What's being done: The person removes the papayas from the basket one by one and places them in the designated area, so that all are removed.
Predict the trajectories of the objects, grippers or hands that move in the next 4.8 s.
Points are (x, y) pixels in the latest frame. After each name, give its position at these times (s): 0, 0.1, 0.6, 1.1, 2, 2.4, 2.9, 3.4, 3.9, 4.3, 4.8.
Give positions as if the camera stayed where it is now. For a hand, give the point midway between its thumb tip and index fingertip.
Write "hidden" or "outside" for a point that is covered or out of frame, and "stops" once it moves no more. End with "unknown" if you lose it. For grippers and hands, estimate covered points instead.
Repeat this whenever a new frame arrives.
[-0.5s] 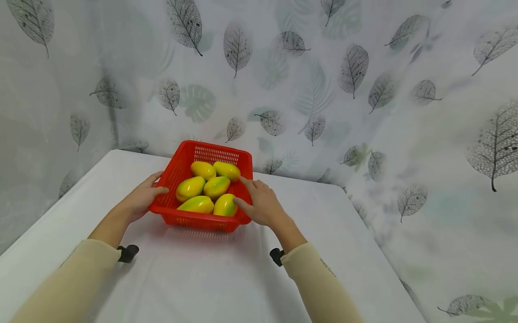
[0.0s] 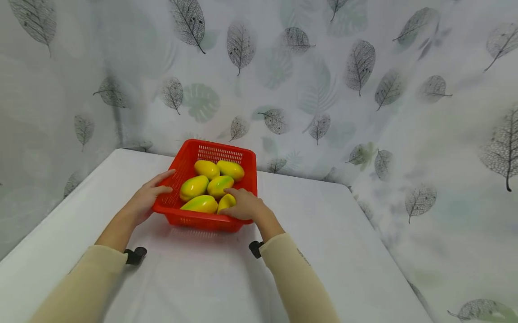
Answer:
yellow-green papaya: (227, 204) (226, 204) (223, 204) (231, 187) (269, 197) stops
yellow-green papaya: (200, 205) (200, 205) (200, 205) (200, 205) (200, 205) (200, 205) (200, 205) (196, 205) (198, 206) (204, 190) (291, 175)
right hand: (224, 202) (224, 203) (226, 203) (233, 184) (272, 196) (271, 194) (237, 177) (202, 200) (205, 206) (215, 188) (298, 178)

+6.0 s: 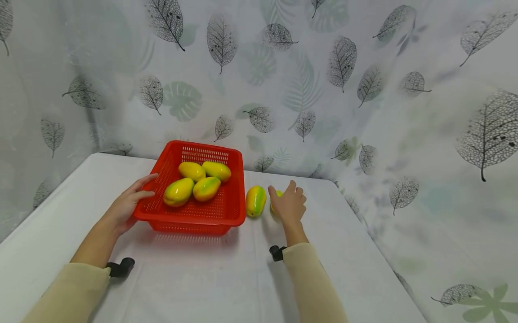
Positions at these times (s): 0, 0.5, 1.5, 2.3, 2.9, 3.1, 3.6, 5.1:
yellow-green papaya: (206, 188) (206, 188) (204, 190) (211, 196) (220, 166) (242, 158) (300, 178) (299, 206)
right hand: (284, 185) (239, 164) (201, 176) (206, 196) (218, 167) (241, 160) (299, 179) (288, 178)

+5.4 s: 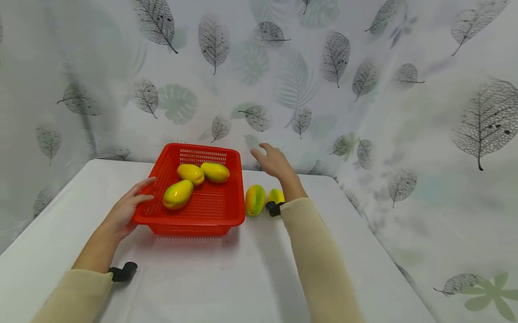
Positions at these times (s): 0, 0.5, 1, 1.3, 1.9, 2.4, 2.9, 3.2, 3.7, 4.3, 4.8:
yellow-green papaya: (178, 194) (178, 194) (177, 196) (178, 198) (191, 186) (224, 171) (255, 190) (258, 217) (255, 236) (259, 229) (259, 229)
right hand: (257, 148) (198, 148) (175, 186) (173, 199) (183, 189) (217, 170) (251, 192) (255, 219) (251, 239) (250, 214) (234, 170)

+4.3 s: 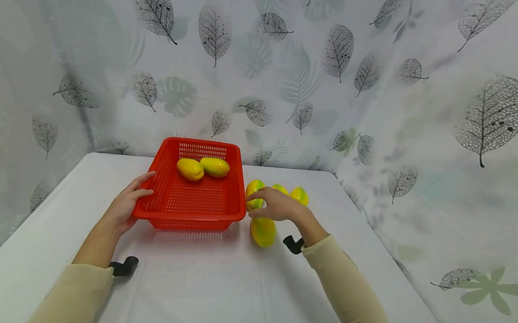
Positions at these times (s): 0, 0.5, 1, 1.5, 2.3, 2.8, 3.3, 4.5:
yellow-green papaya: (215, 167) (215, 167) (215, 167) (210, 163) (213, 167) (214, 155) (228, 146) (291, 224)
right hand: (250, 209) (234, 165) (208, 147) (210, 161) (210, 175) (213, 162) (228, 153) (287, 232)

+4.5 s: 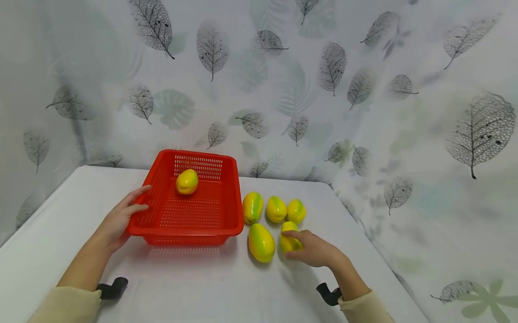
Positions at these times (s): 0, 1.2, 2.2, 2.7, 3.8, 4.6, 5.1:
yellow-green papaya: (187, 181) (187, 181) (186, 181) (184, 182) (216, 166) (304, 207) (325, 238)
right hand: (286, 247) (254, 193) (194, 169) (186, 180) (219, 168) (309, 209) (329, 241)

